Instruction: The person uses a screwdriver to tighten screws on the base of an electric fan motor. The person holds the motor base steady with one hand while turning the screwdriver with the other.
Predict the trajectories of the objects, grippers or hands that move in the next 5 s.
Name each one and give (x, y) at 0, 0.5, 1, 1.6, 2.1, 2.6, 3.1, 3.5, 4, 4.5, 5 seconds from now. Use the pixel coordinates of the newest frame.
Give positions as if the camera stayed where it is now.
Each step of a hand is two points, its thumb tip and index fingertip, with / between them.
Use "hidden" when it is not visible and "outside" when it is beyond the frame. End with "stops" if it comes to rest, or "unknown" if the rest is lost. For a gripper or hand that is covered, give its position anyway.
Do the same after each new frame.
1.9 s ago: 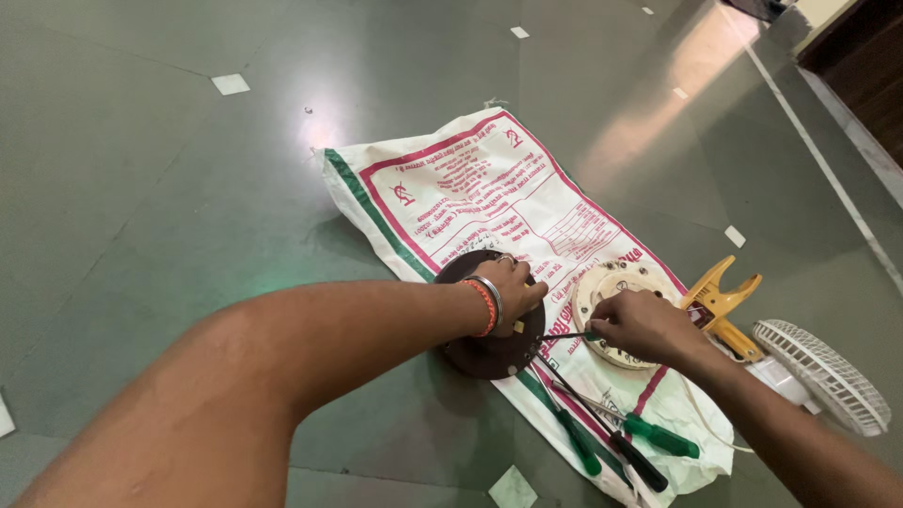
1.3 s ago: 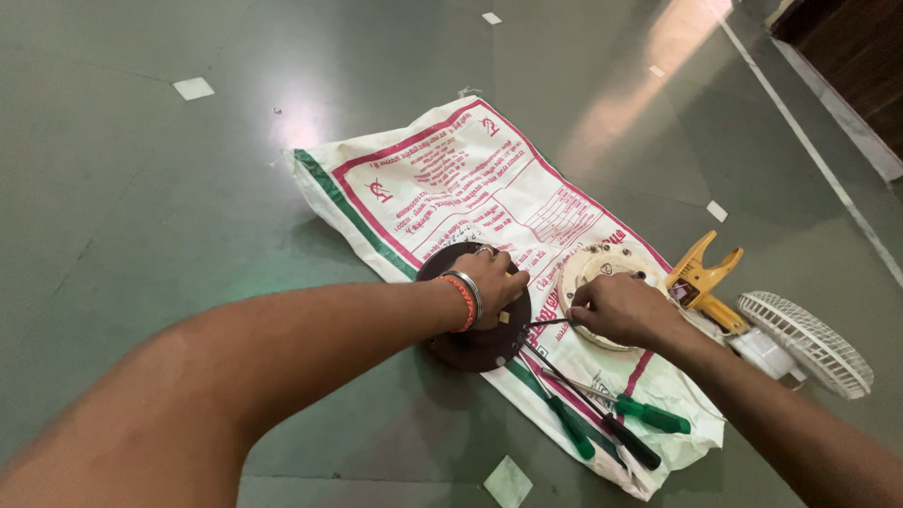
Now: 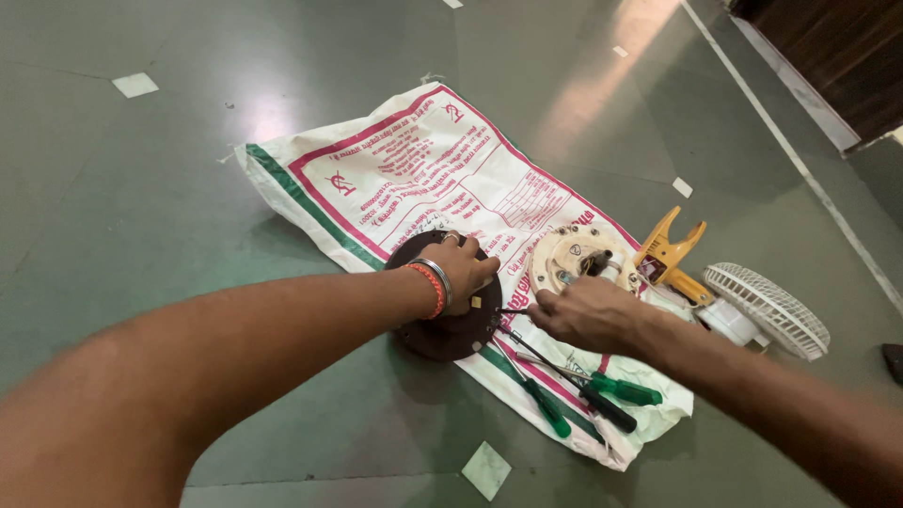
dark round fan motor base: (443, 298) (443, 296) (444, 297) (449, 295) (453, 297) (457, 280) (464, 287) (460, 284) (458, 289) (456, 290) (454, 294)
green-handled screwdriver: (543, 312) (551, 320) (538, 291) (520, 301) (527, 295) (533, 290) (532, 295) (542, 286) (543, 284) (545, 280) (556, 273)
left hand: (470, 302)/(490, 269) (470, 299)/(491, 268) (470, 306)/(491, 272) (474, 298)/(496, 271) (486, 296)/(499, 263) (461, 299)/(495, 250) (511, 272)/(523, 242) (514, 271)/(521, 254) (510, 288)/(520, 271) (521, 301)/(524, 273) (535, 286)/(527, 274)
right hand: (548, 323)/(549, 309) (545, 331)/(571, 324) (542, 303)/(555, 289) (546, 303)/(557, 294) (527, 311)/(555, 306) (541, 284)/(547, 294) (546, 293)/(548, 295) (551, 288)/(554, 282) (550, 290)/(565, 298) (551, 286)/(541, 244) (552, 218)/(560, 202)

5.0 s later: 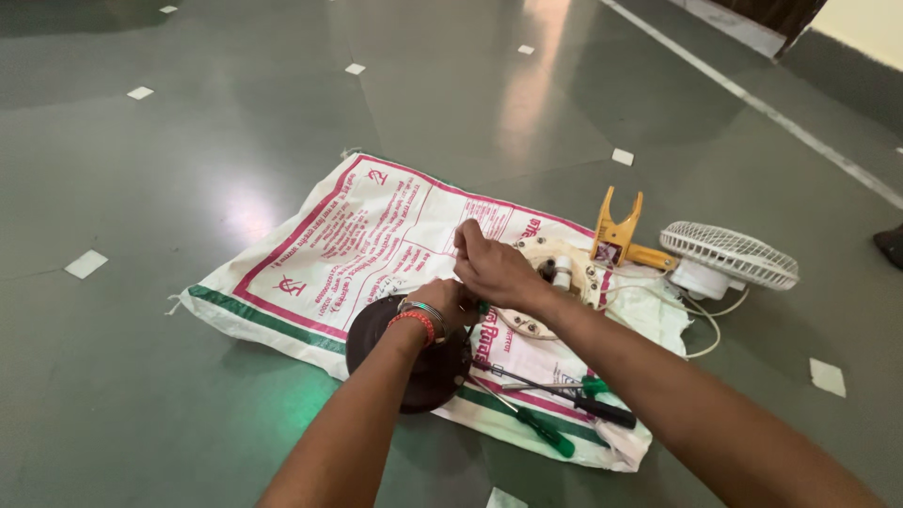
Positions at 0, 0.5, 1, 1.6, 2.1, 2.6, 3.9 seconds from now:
right hand: (458, 260)/(462, 242) (475, 231)/(476, 232) (440, 231)/(429, 246) (439, 229)/(430, 249) (435, 241)/(436, 253) (451, 268)/(463, 264) (481, 288)/(498, 286)

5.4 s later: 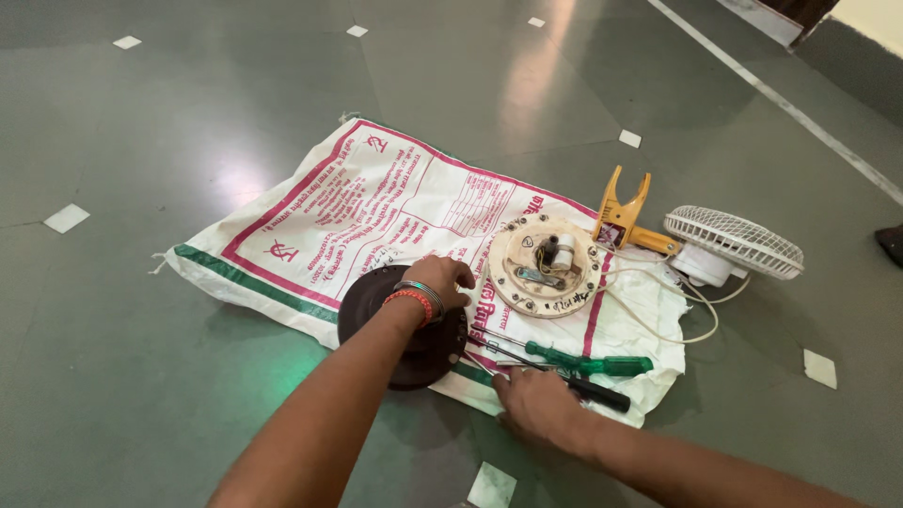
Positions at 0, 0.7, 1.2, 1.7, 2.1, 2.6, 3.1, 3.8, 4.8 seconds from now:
green-handled screwdriver: (501, 377) (542, 315) (512, 293) (508, 286) (497, 284) (476, 287) (479, 284) (483, 279) (503, 289)
left hand: (465, 303)/(468, 286) (448, 285)/(443, 268) (446, 294)/(446, 276) (445, 295)/(448, 278) (446, 294)/(448, 277) (446, 305)/(454, 281) (483, 305)/(474, 296) (480, 305)/(471, 297) (476, 316)/(491, 296)
right hand: (504, 415)/(508, 383) (551, 324)/(549, 319) (516, 285)/(523, 289) (504, 282)/(520, 283) (498, 282)/(507, 276) (470, 269)/(486, 276) (473, 278)/(470, 268) (475, 248)/(494, 242) (532, 277)/(511, 265)

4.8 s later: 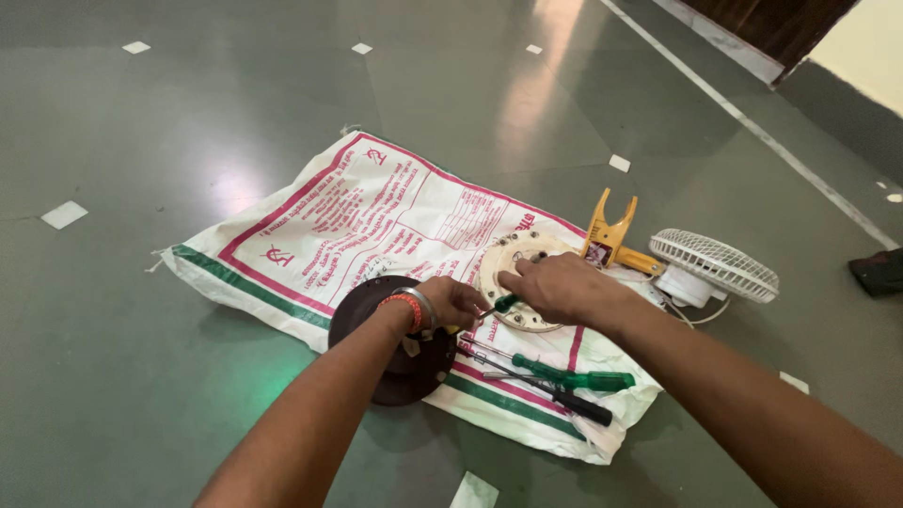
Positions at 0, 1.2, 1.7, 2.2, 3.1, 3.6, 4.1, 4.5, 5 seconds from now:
green-handled screwdriver: (502, 305) hidden (477, 301) (481, 294) (477, 301) (480, 298) (485, 289) (477, 299) (481, 301)
left hand: (474, 331)/(490, 311) (475, 314)/(464, 312) stops
right hand: (532, 294)/(512, 282) (477, 292)/(464, 277) (485, 283)/(492, 268) (478, 306)/(482, 273) (488, 311)/(479, 276) (493, 281)/(487, 268) (482, 293)/(491, 266) (486, 285)/(485, 266) (477, 282)/(505, 271)

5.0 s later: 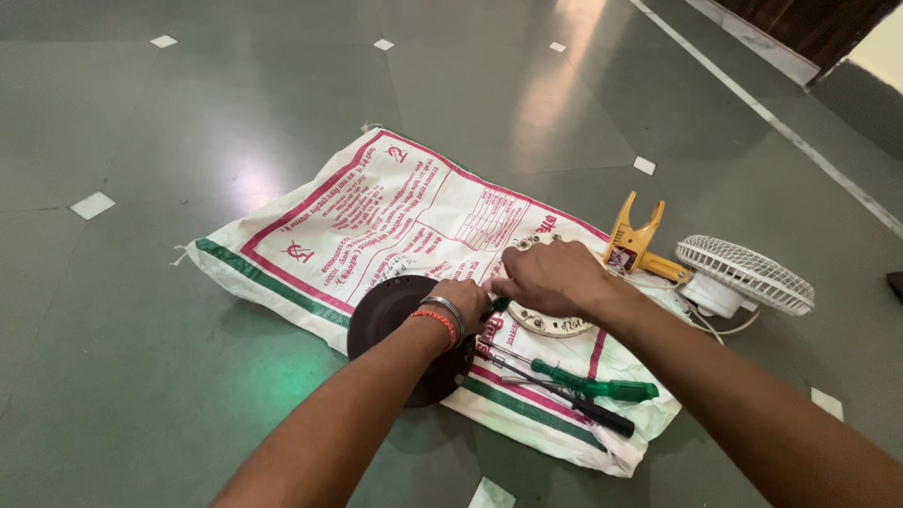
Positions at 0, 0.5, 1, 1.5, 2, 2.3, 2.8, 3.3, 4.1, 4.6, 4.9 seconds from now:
green-handled screwdriver: (499, 303) (498, 299) (502, 302) (498, 305) (507, 306) (504, 301) (503, 304) (500, 307) (493, 313) (506, 310) (548, 283)
right hand: (496, 284)/(524, 274) (515, 290)/(499, 271) (505, 283)/(524, 278) (502, 302)/(508, 279) (520, 291)/(520, 281) (513, 292)/(505, 279) (513, 292)/(511, 279) (494, 289)/(511, 271) (496, 313)/(500, 289) (510, 308)/(533, 295) (562, 273)/(569, 267)

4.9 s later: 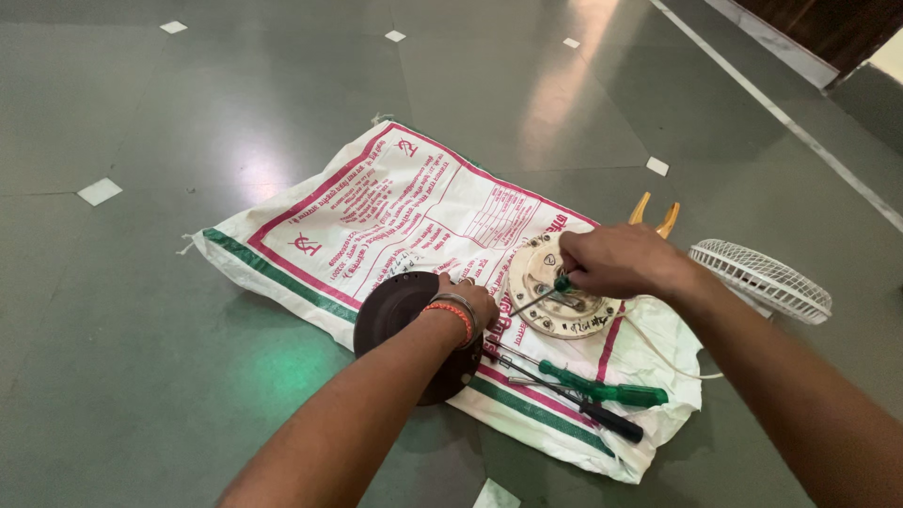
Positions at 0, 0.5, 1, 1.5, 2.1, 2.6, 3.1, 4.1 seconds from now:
green-handled screwdriver: (560, 285) (532, 332) (536, 355) (567, 370) (567, 370) (567, 370) (567, 370) (527, 364)
left hand: (473, 332)/(493, 327) (473, 315)/(481, 291) (474, 307)/(477, 289) (464, 343)/(468, 298) (431, 316)/(431, 277) (426, 310)/(423, 277) stops
right hand: (574, 275)/(581, 268) (541, 341)/(542, 326) (547, 375)/(547, 347) (507, 371)/(501, 360) (512, 368)/(506, 360) (509, 373)/(503, 365) (501, 384)/(496, 376) (537, 385)/(541, 361)

